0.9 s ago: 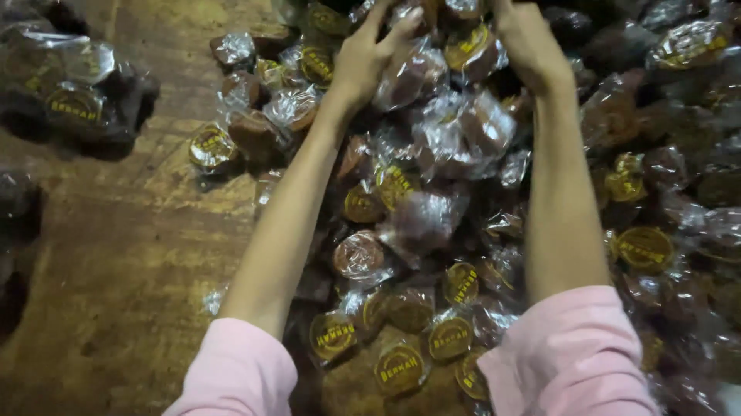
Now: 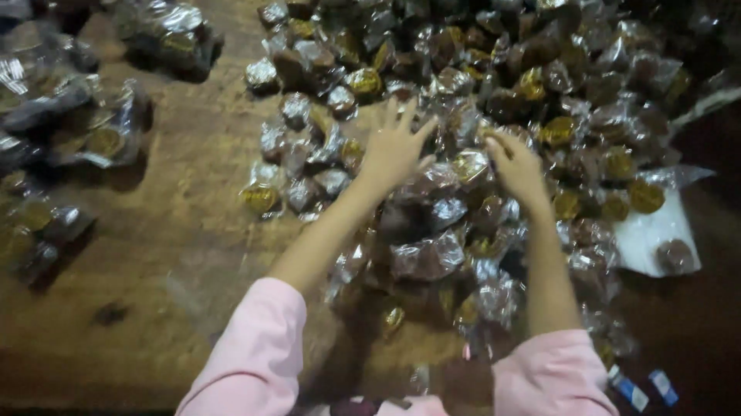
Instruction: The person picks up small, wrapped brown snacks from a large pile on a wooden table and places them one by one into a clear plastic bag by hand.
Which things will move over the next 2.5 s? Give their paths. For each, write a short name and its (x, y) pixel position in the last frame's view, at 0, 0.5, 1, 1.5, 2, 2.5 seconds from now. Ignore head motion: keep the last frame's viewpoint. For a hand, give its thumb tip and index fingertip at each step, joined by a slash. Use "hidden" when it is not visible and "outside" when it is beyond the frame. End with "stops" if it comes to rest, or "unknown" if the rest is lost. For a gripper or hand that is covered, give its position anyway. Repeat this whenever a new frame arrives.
clear plastic bag: (214, 298) (214, 298) (244, 322) (232, 353) (247, 353) (252, 415)
wrapped brown snack: hidden (391, 327) (391, 327) (338, 300) (391, 374) (328, 376)
bunch of wrapped brown snacks: (446, 185) (421, 322) stops
left hand: (424, 149)/(436, 123) (317, 359)/(310, 332) (296, 334)/(291, 344) (295, 361)/(270, 371) (306, 387)/(299, 374) (324, 412)/(325, 403)
right hand: (481, 143)/(482, 136) (446, 342)/(449, 333) (399, 339)/(416, 336) (326, 306)/(362, 296) (367, 388)/(402, 341) (328, 381)/(338, 349)

